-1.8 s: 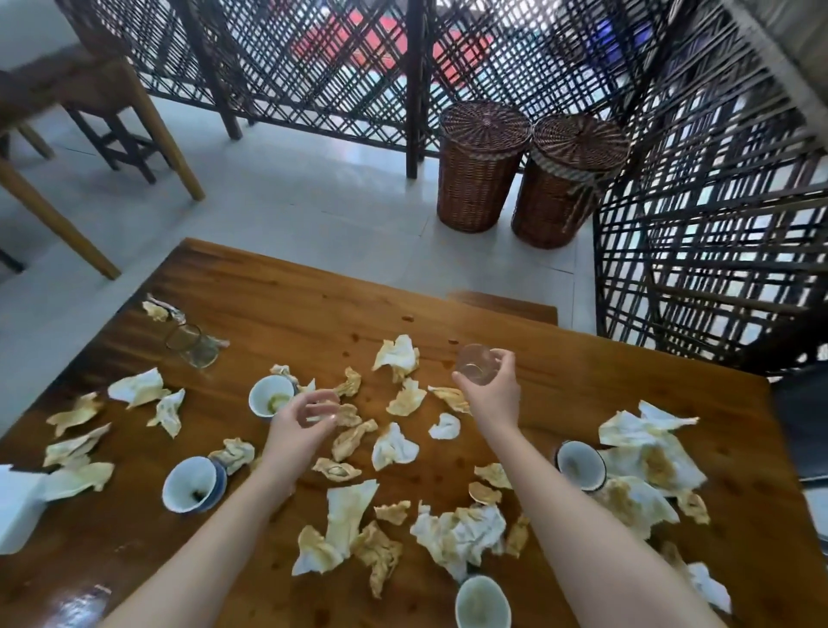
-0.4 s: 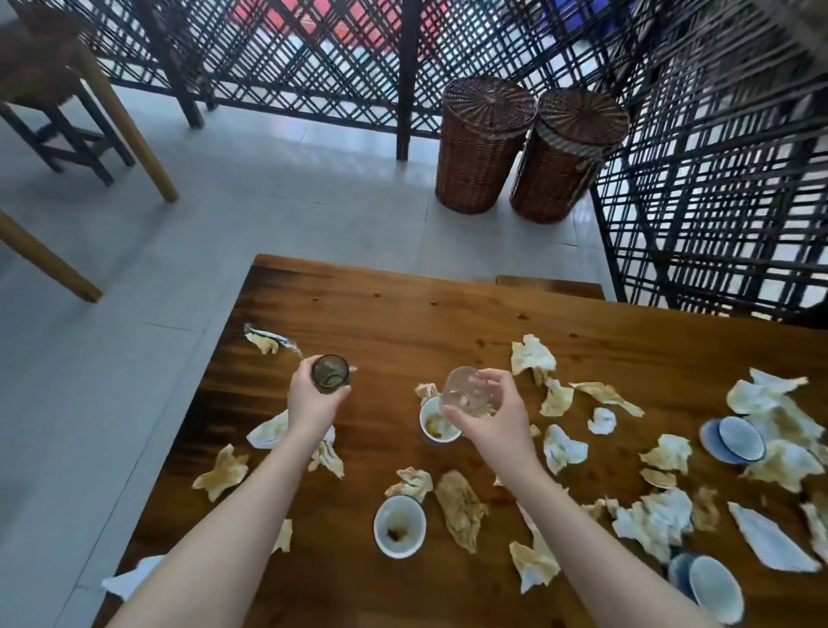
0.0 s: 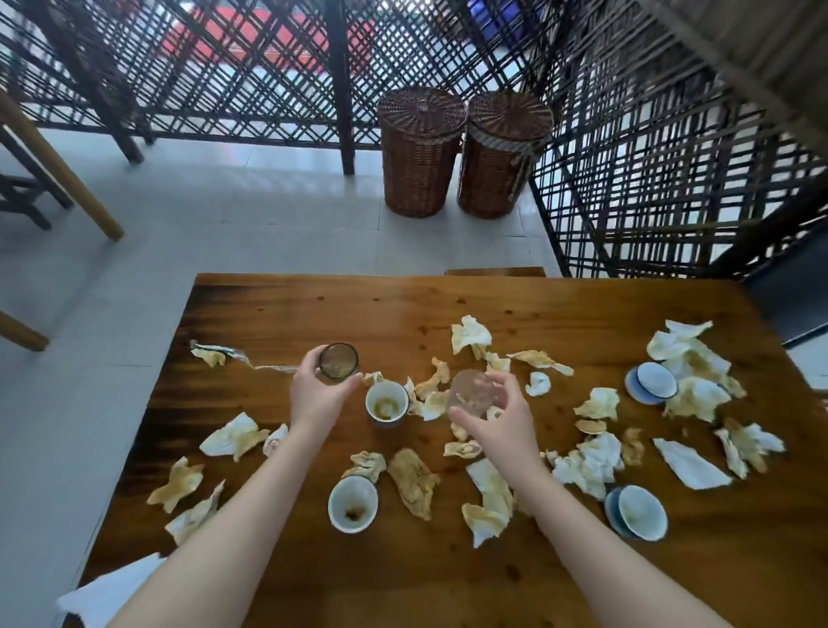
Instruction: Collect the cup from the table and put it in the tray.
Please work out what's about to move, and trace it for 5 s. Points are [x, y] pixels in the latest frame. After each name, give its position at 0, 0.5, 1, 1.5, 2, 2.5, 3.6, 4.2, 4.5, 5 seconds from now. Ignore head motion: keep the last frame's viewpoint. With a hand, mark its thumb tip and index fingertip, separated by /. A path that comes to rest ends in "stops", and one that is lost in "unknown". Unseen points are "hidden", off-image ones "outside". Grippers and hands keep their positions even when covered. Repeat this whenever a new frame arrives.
clear drinking glass: [474, 392] [720, 534] outside outside outside outside outside outside outside hidden
green-tinted drinking glass: [338, 363] [561, 466] outside outside outside outside outside stops
left hand: [363, 375]/[334, 350] [576, 486]/[547, 438] outside outside outside outside outside outside outside outside
right hand: [445, 408]/[476, 377] [676, 544]/[718, 507] outside outside outside outside outside outside outside outside

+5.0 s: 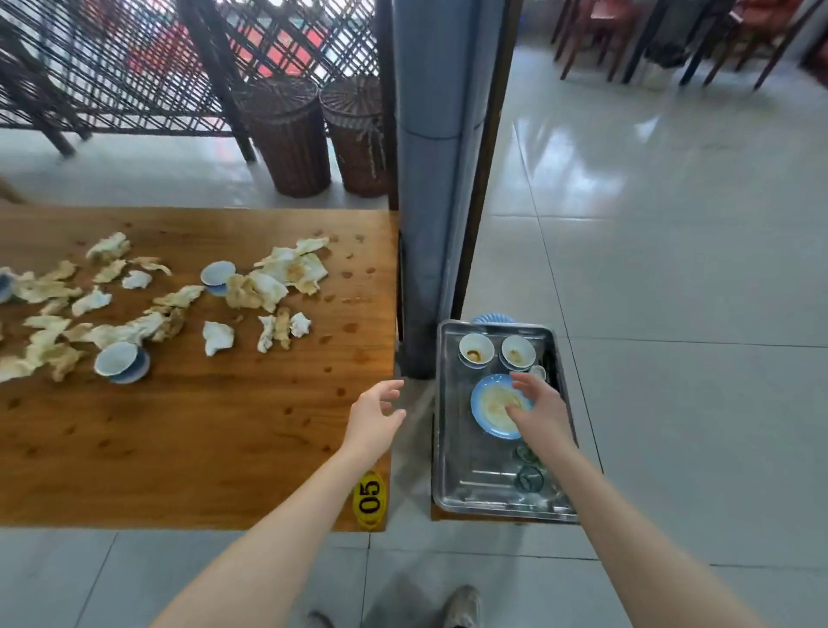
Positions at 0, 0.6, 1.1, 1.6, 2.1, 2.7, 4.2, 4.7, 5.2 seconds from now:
blue and white teacup: [122, 361] [122, 361] [122, 361] [124, 360] [65, 343] outside [126, 443] [244, 523] [428, 501]
blue and white teacup: outside outside outside outside outside outside [72, 393] [197, 435] [361, 415]
left hand: [402, 409]/[401, 380] [94, 431]/[100, 401] outside outside outside outside [56, 427]/[67, 375] [187, 475]/[196, 415] [358, 450]/[366, 399]
right hand: [510, 408]/[506, 377] [272, 383]/[269, 350] [169, 388]/[166, 358] [112, 385]/[144, 342] [44, 369]/[73, 324] outside [102, 454]/[162, 420] [217, 524]/[278, 501] [392, 502]/[455, 487]

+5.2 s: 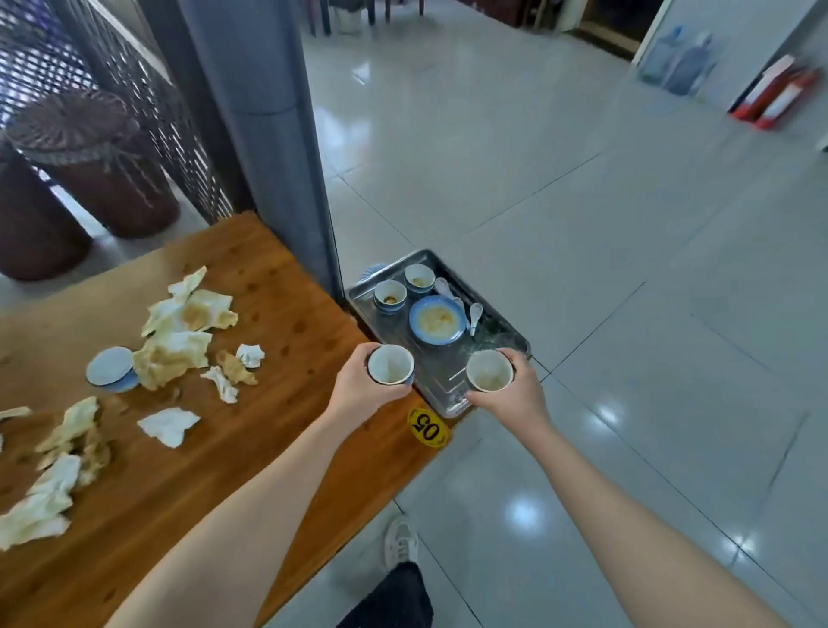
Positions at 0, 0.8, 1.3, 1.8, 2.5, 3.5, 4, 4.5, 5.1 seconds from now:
blue and white teacup: [489, 372] [495, 290] [476, 315] [461, 354] [453, 356] [456, 330] hidden hidden hidden
blue and white teacup: [391, 365] [418, 302] [426, 330] [435, 365] stops
left hand: [413, 386]/[387, 350] [440, 315]/[412, 297] [447, 339]/[418, 327] [444, 374]/[429, 357] [445, 378]/[420, 361] [372, 324]/[350, 306] [240, 368]/[207, 352] [173, 443]/[127, 436] [36, 504]/outside
right hand: [465, 396]/[493, 354] [478, 310]/[496, 282] [472, 334]/[471, 305] [462, 365]/[454, 344] [459, 364]/[450, 346] [436, 315]/[428, 291] [359, 327]/[352, 297] [307, 345]/[291, 311] [214, 381]/[198, 345]

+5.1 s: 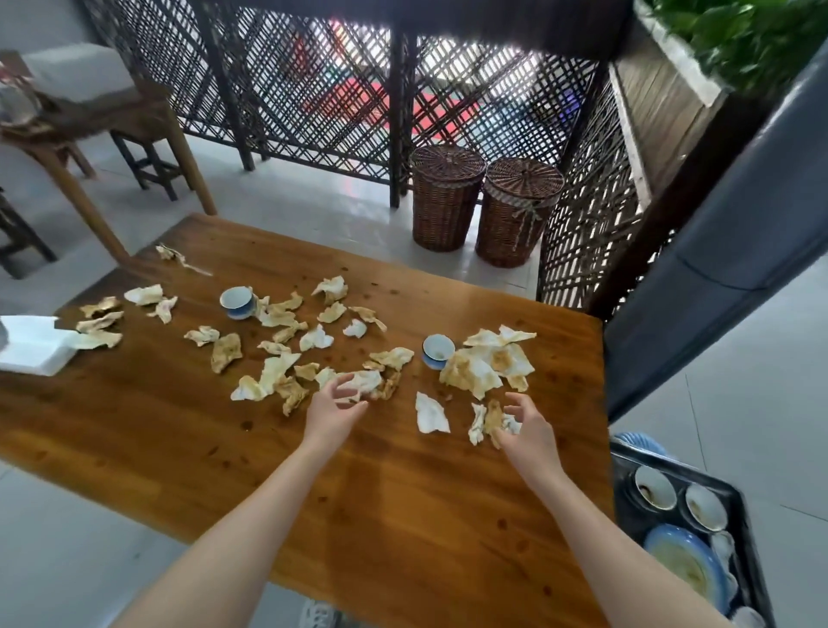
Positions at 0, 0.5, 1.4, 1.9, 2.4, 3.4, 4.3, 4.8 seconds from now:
blue and white teacup: [437, 351] [437, 351] [409, 344] [305, 324] [284, 335] [433, 474] outside outside
blue and white teacup: [238, 302] [238, 302] [238, 302] [238, 302] [237, 302] [379, 415] [654, 605] [742, 591]
left hand: [367, 399]/[354, 373] [329, 353]/[327, 333] [291, 348]/[285, 332] [228, 328]/[223, 313] [246, 320]/[237, 296] [387, 449]/[386, 399] outside/[659, 582] outside/[741, 569]
right hand: [493, 429]/[506, 395] [432, 379]/[451, 357] [393, 359]/[416, 333] [284, 336]/[314, 310] [258, 343]/[293, 320] [396, 472]/[452, 456] outside outside

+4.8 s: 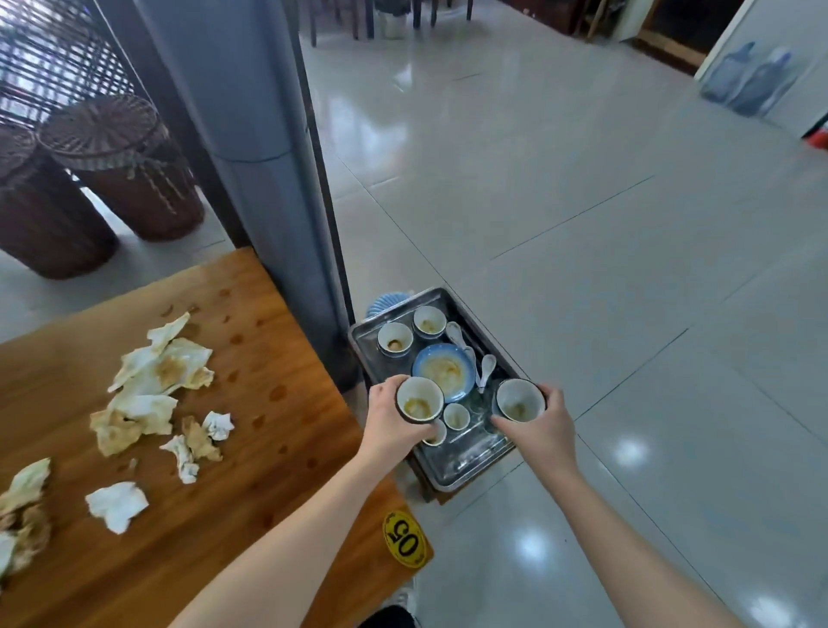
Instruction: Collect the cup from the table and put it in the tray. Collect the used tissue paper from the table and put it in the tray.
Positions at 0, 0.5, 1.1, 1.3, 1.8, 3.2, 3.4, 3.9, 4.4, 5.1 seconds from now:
blue and white teacup: [519, 401] [508, 400] [480, 443] [473, 446] stops
blue and white teacup: [419, 400] [436, 414] [446, 459] stops
left hand: [439, 428]/[415, 382] [464, 426]/[425, 403] [468, 465]/[434, 449] [471, 466]/[432, 452] [460, 474]/[427, 453] [308, 531]/[249, 508] outside/[138, 614] outside outside [61, 551]/[31, 531]
right hand: [491, 417]/[529, 386] [499, 422]/[508, 384] [477, 462]/[477, 430] [474, 465]/[472, 434] [480, 460]/[470, 430] [440, 427]/[416, 397] [370, 486]/[350, 450] [262, 561]/[248, 508] [194, 504]/[189, 459] [182, 470]/[182, 428]

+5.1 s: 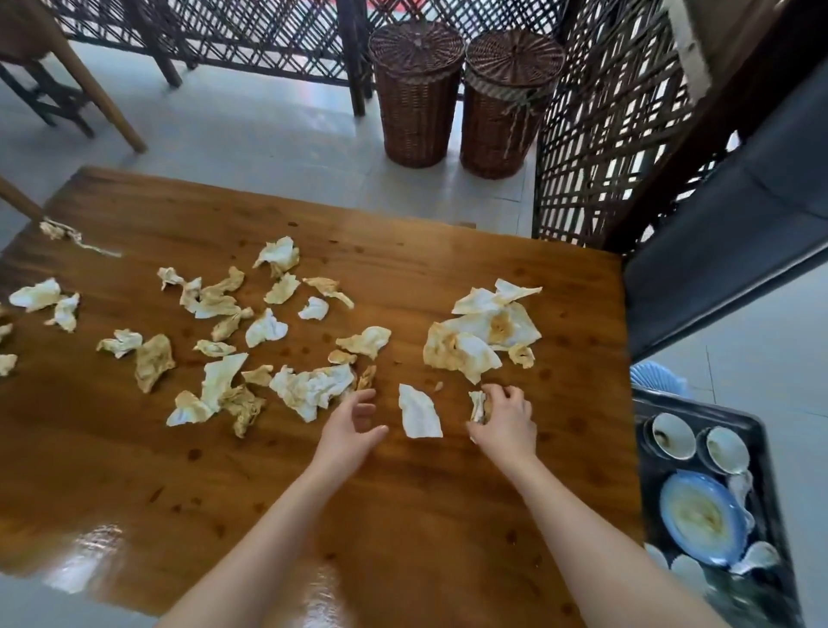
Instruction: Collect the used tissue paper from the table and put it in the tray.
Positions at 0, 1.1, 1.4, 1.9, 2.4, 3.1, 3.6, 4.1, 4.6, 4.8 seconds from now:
small wad of stained tissues: [483, 405] [546, 435] [563, 428] [585, 457] [574, 449] [595, 485] [599, 486] [600, 490] [655, 508] [722, 529]
bunch of white tissues: [418, 412] [434, 393] [473, 354] [478, 355] [461, 346] [466, 355] [474, 360] [478, 360] [514, 374] [582, 399]
left hand: [387, 426]/[374, 389] [428, 388]/[431, 385] [464, 353]/[468, 340] [468, 355]/[475, 337] [444, 349]/[456, 325] [451, 352]/[464, 326] [467, 369]/[474, 328] [465, 356]/[471, 340] [502, 376]/[499, 353] [571, 399]/[571, 390]
right hand: [466, 422]/[483, 386] [538, 442]/[539, 420] [552, 431]/[557, 411] [573, 459]/[577, 439] [561, 454]/[568, 431] [581, 488]/[589, 466] [584, 489]/[592, 467] [585, 493]/[593, 470] [642, 514]/[650, 493] [711, 543]/[715, 516]

